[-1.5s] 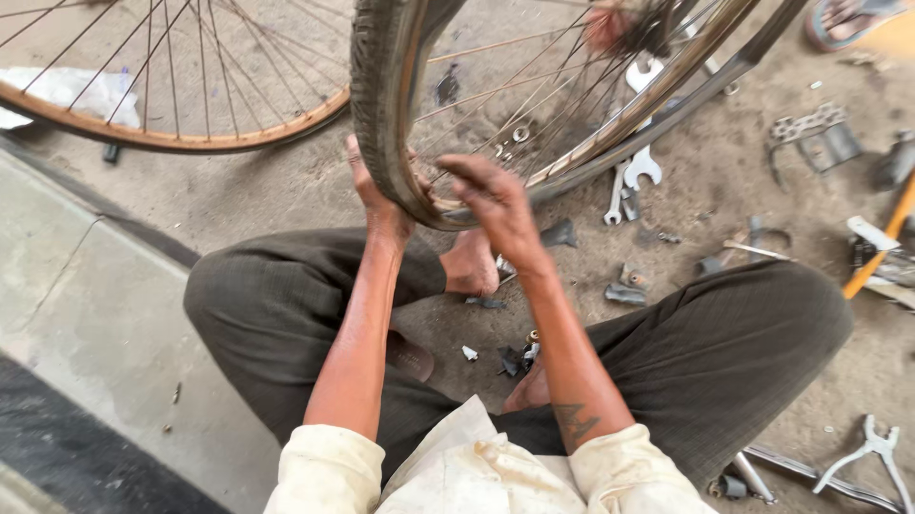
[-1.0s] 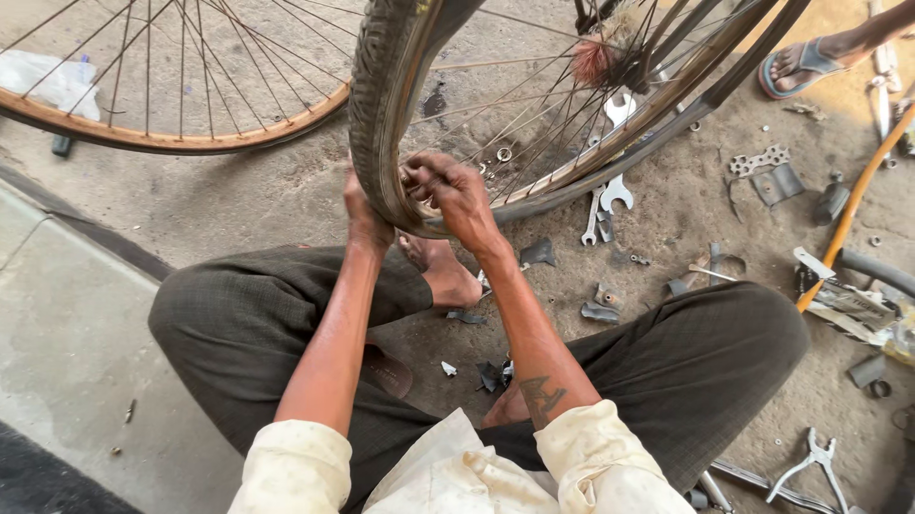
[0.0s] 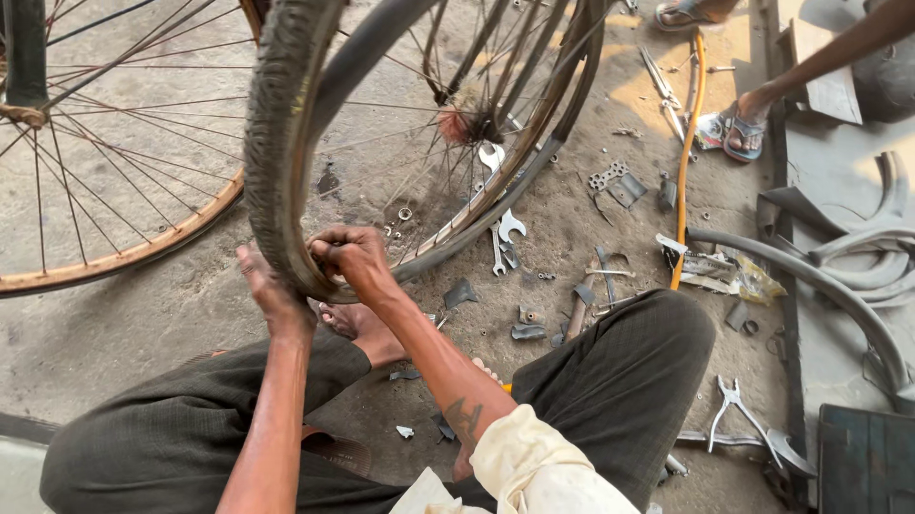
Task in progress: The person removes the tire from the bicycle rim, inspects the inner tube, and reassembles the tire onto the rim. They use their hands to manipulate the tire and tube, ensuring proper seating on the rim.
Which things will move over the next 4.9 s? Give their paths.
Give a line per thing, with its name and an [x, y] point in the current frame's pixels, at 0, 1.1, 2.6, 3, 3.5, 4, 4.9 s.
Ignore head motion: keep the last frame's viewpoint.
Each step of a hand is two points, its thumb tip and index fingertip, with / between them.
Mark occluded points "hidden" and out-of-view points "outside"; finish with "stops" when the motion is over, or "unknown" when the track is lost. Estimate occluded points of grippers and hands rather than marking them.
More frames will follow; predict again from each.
spoked bicycle wheel with black tire: [429, 128] [257, 336] stops
left hand: [238, 252]/[286, 240] outside outside outside outside [328, 418]/[307, 424] [119, 245]/[98, 255]
right hand: [317, 244]/[309, 245] [446, 263]/[435, 256] [451, 274]/[442, 269] [450, 279]/[443, 274] [454, 280]/[446, 276] [476, 283]/[469, 277] [484, 337]/[485, 331]

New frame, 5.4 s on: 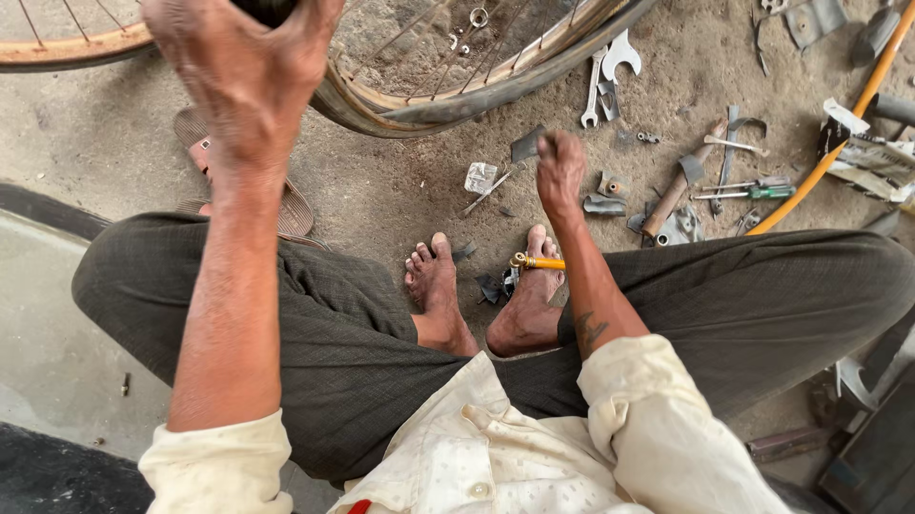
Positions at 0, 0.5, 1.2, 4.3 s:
spoked bicycle wheel with black tire: [457, 43] [482, 28] [490, 23] [499, 14]
left hand: [295, 9]/[266, 13] [324, 10]/[291, 5] [341, 12]/[305, 6] unknown
right hand: [543, 132]/[539, 139] [360, 31]/[347, 9] [353, 47]/[347, 38] [357, 45]/[349, 35]

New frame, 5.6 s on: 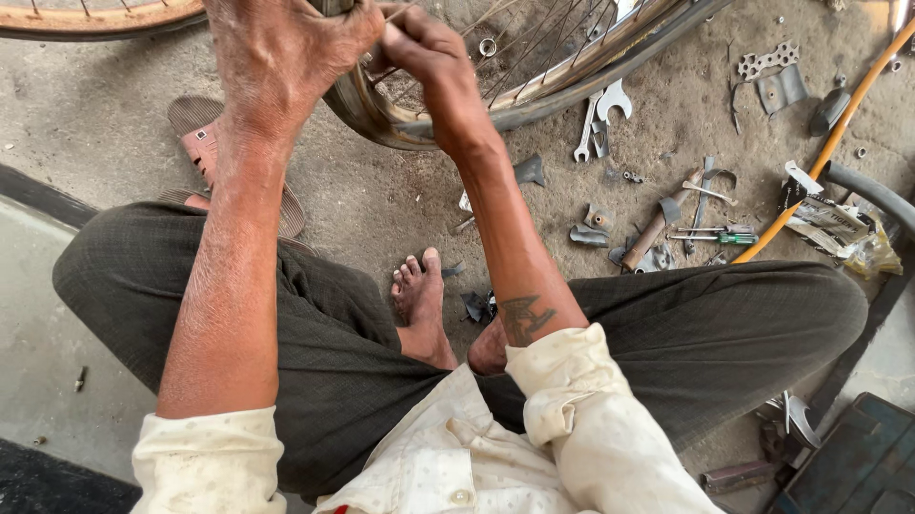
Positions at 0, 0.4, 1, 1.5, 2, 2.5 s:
spoked bicycle wheel with black tire: [508, 50] [501, 15] [479, 29] [447, 29] [433, 32] outside
gray rubber inner tube: [558, 103] [558, 103] [558, 103] [520, 115] [508, 111] [533, 108]
right hand: [393, 30]/[373, 24] [459, 44]/[448, 21] unknown

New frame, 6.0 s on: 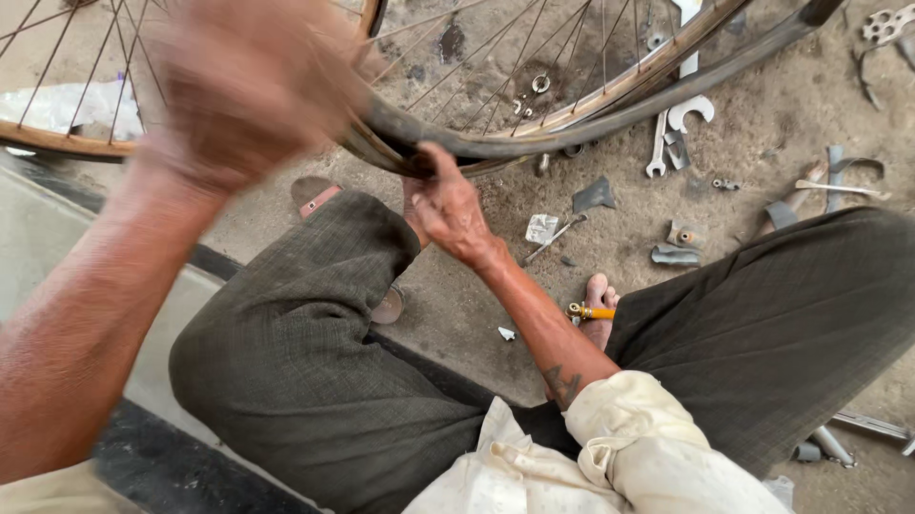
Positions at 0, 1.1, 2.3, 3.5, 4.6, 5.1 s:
spoked bicycle wheel with black tire: [522, 57] [489, 53] [496, 57] [541, 19] outside outside
gray rubber inner tube: [572, 137] [573, 134] [597, 127] [594, 125] [618, 124] [591, 137]
left hand: [346, 103]/[344, 76] [325, 124]/[338, 94] [435, 177]/[431, 148] [305, 102]/[320, 73] [338, 33]/[333, 10] outside
right hand: [423, 200]/[422, 144] [415, 169]/[391, 140] [489, 170]/[464, 150] [400, 151]/[375, 97] [356, 108]/[362, 82] [299, 44]/outside

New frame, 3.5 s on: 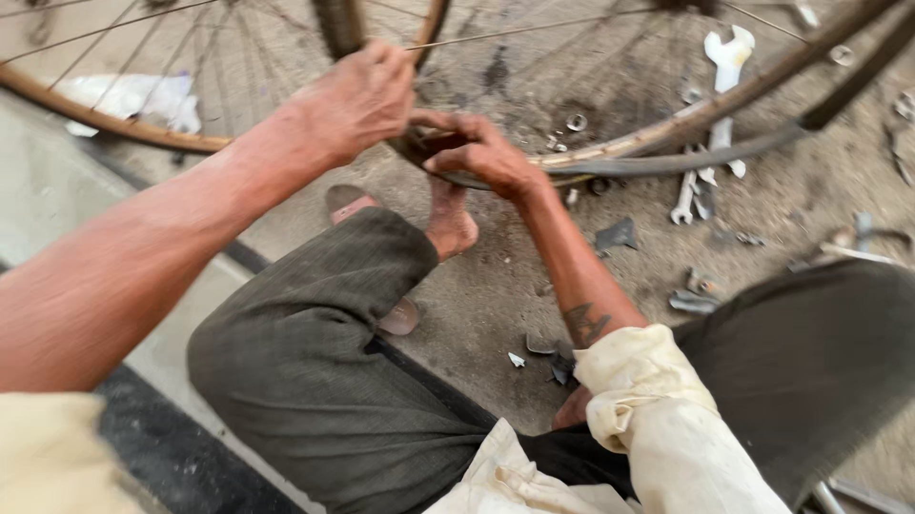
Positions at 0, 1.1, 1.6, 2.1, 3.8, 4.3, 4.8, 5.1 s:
spoked bicycle wheel with black tire: [586, 64] [609, 4] [615, 9] [582, 59] outside [579, 46] [582, 69] [566, 76]
gray rubber inner tube: [629, 167] [652, 169] [632, 179] [606, 202] stops
left hand: [356, 116]/[373, 91] [400, 59]/[397, 37] outside [373, 5]/outside [423, 121]/[414, 108] outside [409, 90]/[405, 80] [407, 150]/[436, 135]
right hand: [439, 170]/[421, 119] [402, 126]/[411, 103] [366, 65]/[367, 22] [511, 88]/[552, 102] unknown

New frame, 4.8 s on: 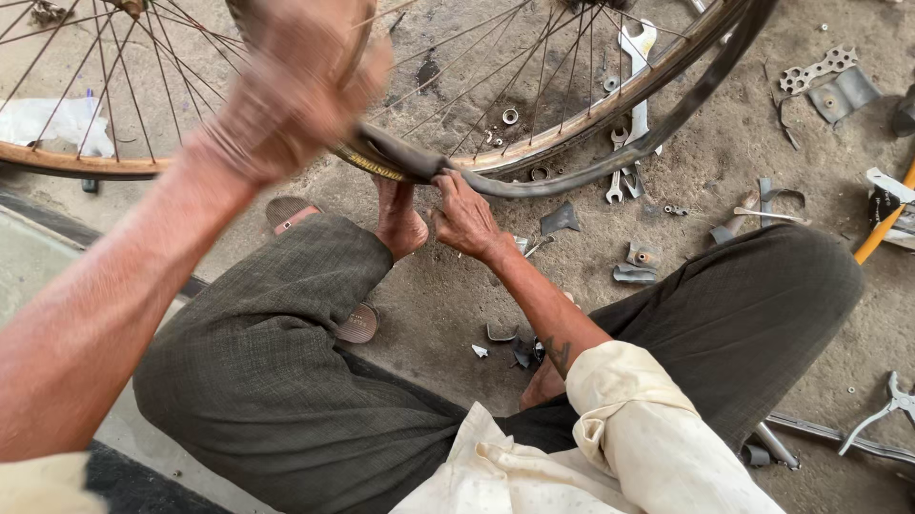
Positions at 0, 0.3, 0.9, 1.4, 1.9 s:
spoked bicycle wheel with black tire: [508, 64] [493, 72] [498, 78] [492, 71] [466, 95]
gray rubber inner tube: [536, 188] [540, 186] [478, 179] [538, 183] [524, 172]
left hand: [341, 94]/[335, 84] [347, 155]/[374, 137] [361, 158]/[363, 134] [353, 151]/[344, 141] [352, 154]/[352, 143]
right hand: [432, 210]/[438, 176] [423, 163]/[419, 137] unknown

